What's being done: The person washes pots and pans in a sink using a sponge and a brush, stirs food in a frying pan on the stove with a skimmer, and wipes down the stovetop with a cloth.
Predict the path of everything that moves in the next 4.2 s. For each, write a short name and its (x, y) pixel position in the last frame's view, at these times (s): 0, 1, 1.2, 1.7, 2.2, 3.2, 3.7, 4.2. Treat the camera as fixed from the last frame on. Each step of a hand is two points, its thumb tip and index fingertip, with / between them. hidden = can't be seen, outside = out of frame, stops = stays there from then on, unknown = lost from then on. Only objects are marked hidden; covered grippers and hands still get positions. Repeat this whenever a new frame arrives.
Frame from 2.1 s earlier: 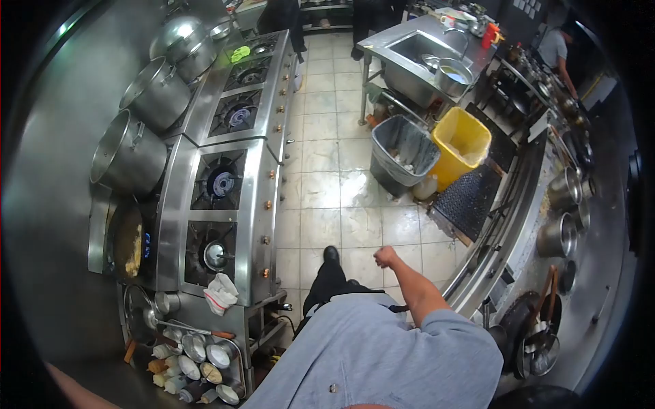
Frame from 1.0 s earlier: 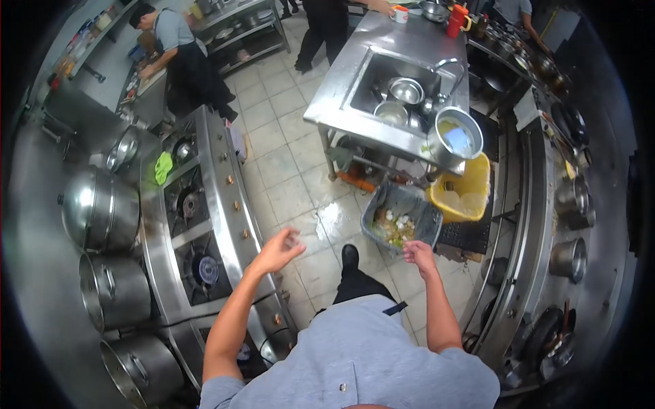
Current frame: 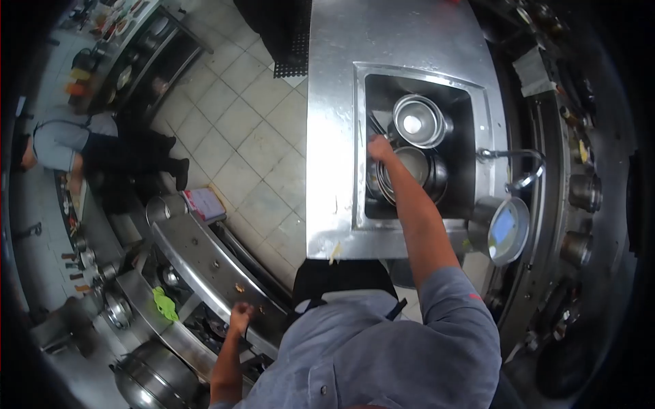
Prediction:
silver frying pan with black handle: (411, 176) (406, 179) (410, 177) (414, 176) (469, 208) (451, 180) stops
left hand: (251, 306)/(248, 305) (250, 312)/(246, 307) (253, 320)/(251, 319) (254, 306)/(256, 307) (273, 290)/(273, 287) (346, 240)/(343, 222) (462, 191)/(464, 192) (444, 184)/(436, 185)
right hand: (367, 142)/(370, 137) (365, 127)/(364, 129) (371, 123)/(368, 125) (400, 125)/(408, 126) (498, 117)/(482, 127) (463, 150)/(468, 150) (477, 202)/(472, 201) (489, 221)/(503, 210)

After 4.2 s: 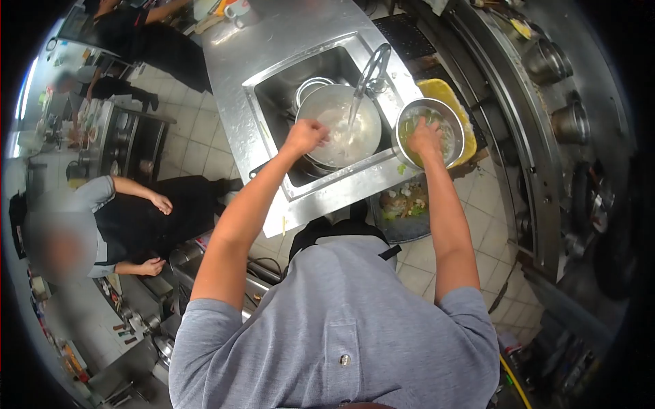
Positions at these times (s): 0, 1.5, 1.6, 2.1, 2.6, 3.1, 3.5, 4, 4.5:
silver frying pan with black handle: (339, 126) (313, 132) (311, 133) (320, 130) (322, 126) (330, 124) (325, 122) (309, 129) (303, 130)
blue sponge: hidden (359, 151) (356, 140) (263, 168) (293, 146) (293, 151) (348, 132) (319, 161) (283, 146)
left hand: (328, 129)/(326, 134) (251, 215)/(250, 199) (253, 214)/(251, 200) (254, 176)/(262, 184) (277, 162)/(283, 168) (291, 152)/(296, 159) (304, 162)/(307, 174) (288, 171)/(288, 192) (281, 177)/(279, 196)
right hand: (412, 137)/(425, 120) (344, 143)/(352, 143) (345, 134)/(350, 131) (259, 174)/(263, 161) (290, 136)/(300, 141) (287, 138)/(291, 136) (336, 132)/(349, 125) (316, 163)/(318, 150) (281, 148)/(284, 132)

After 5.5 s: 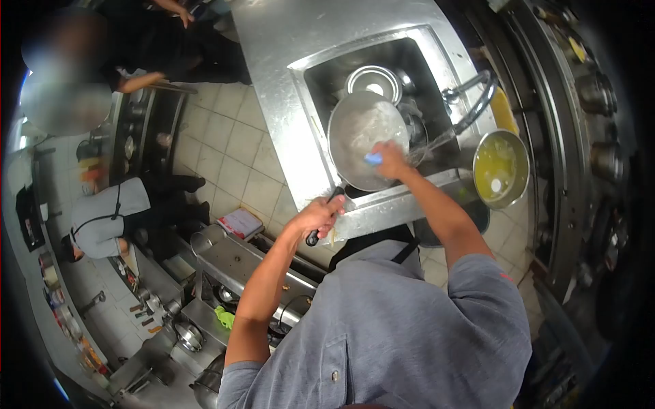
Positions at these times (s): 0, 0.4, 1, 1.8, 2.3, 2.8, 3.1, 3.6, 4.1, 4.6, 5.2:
silver frying pan with black handle: (367, 139) (370, 132) (370, 140) (369, 145) (414, 140) (403, 145) (400, 145) (404, 144) (387, 157) (382, 150) (379, 156)
blue sponge: (374, 158) (348, 143) (386, 153) (403, 160) (497, 158) (494, 164) stops
left hand: (343, 196)/(341, 213) (352, 204)/(342, 210) (321, 204)/(316, 191) (320, 216)/(308, 186) (438, 145)/(439, 142) (394, 169)/(379, 163) (389, 183)/(382, 186) (362, 195)/(362, 202) (332, 210)/(328, 199) (355, 228)/(355, 229) (358, 233)/(352, 237)
right hand: (373, 164)/(371, 146) (347, 146)/(349, 131) (387, 162)/(392, 140) (407, 169)/(414, 156) (498, 169)/(509, 154) (420, 133)/(422, 132) (414, 134)/(410, 136) (422, 118)/(412, 115) (433, 144)/(425, 145) (386, 119)/(388, 120) (378, 118)/(380, 114)

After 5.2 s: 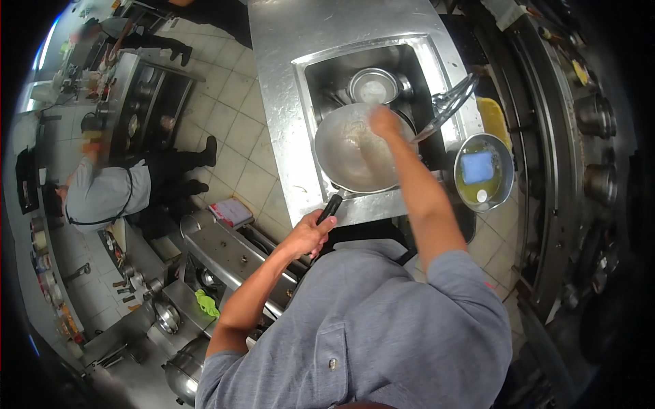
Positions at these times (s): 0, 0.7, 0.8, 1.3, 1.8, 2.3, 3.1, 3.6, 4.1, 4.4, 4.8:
silver frying pan with black handle: (363, 147) (351, 114) (360, 113) (367, 119) (222, 131) (254, 241) (264, 247) hidden hidden hidden hidden
left hand: (336, 218)/(330, 223) (318, 200)/(307, 190) (324, 200)/(313, 189) (329, 214)/(322, 202) (271, 243)/(246, 237) (283, 321)/(281, 318) (310, 308)/(312, 307) (293, 311)/(285, 305) (294, 293)/(291, 282) (293, 274)/(281, 259) (293, 283)/(282, 279)
right hand: (370, 117)/(373, 114) (399, 142)/(396, 141) (403, 129)/(396, 125) (407, 125)/(399, 122) (247, 241)/(249, 229) (276, 252)/(276, 253) (271, 245)/(270, 241) (281, 261)/(281, 260) outside/(138, 402) (305, 120)/(305, 115) (328, 95)/(334, 97)

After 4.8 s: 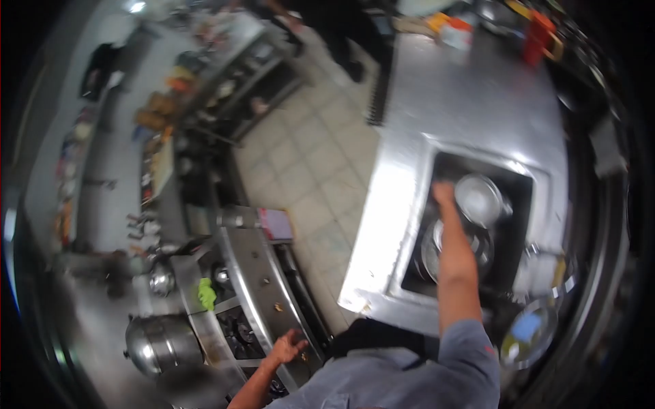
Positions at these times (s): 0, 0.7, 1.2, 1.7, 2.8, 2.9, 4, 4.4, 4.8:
orange frying pan with black handle: (455, 251) (462, 251) (437, 269) (467, 248) (463, 259) (470, 266) (475, 248) stops
blue sponge: (526, 327) (526, 327) (526, 327) hidden (523, 330) (521, 324) (527, 343) stops
left hand: (308, 343)/(299, 332) (305, 325)/(303, 320) (281, 304)/(284, 299) (285, 317)/(290, 310) (400, 295)/(404, 276) (414, 301)/(420, 279) (505, 285)/(502, 287) (445, 274)/(442, 264) (427, 281)/(432, 269)
right hand: (434, 182)/(437, 185) (432, 222)/(440, 222) (463, 244)/(465, 252) (530, 133)/(533, 157) (516, 339)/(530, 330) (517, 333)/(533, 321) (528, 320)/(538, 315) (499, 346)/(495, 341) (432, 307)/(431, 305)

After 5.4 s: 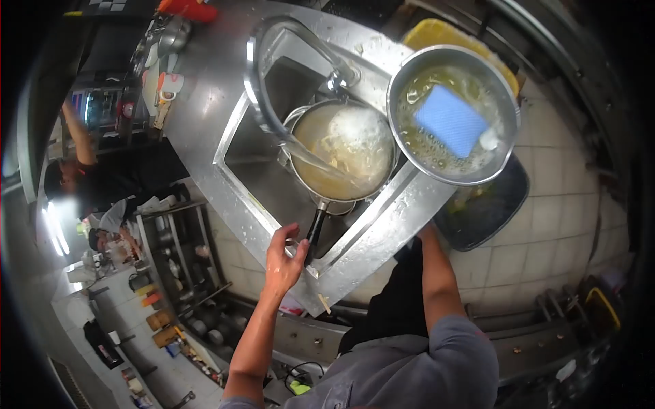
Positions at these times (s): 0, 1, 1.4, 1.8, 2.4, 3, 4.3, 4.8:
orange frying pan with black handle: (342, 150) (342, 150) (342, 150) (342, 150) (342, 150) (342, 150) (336, 151) (293, 207)
blue sponge: (450, 121) (462, 124) (395, 193) (327, 219) (440, 123) (437, 124) (437, 124) hidden
bamboo wok brush: hidden (542, 249) (554, 256) (538, 235) (575, 258) (574, 247) (377, 226) (343, 230)
left hand: (306, 242)/(295, 227) (442, 128)/(452, 94) (375, 219)/(378, 154) (323, 235)/(307, 209) (440, 151)/(413, 110) (340, 166)/(349, 162) (329, 224)/(321, 240) (297, 311)/(297, 314)
right hand: (408, 209)/(406, 211) (535, 324)/(566, 273) (537, 325)/(562, 274) (536, 290)/(548, 250) (563, 296)/(576, 265) (535, 360)/(585, 282) (387, 306)/(395, 245) (399, 276)/(365, 192)

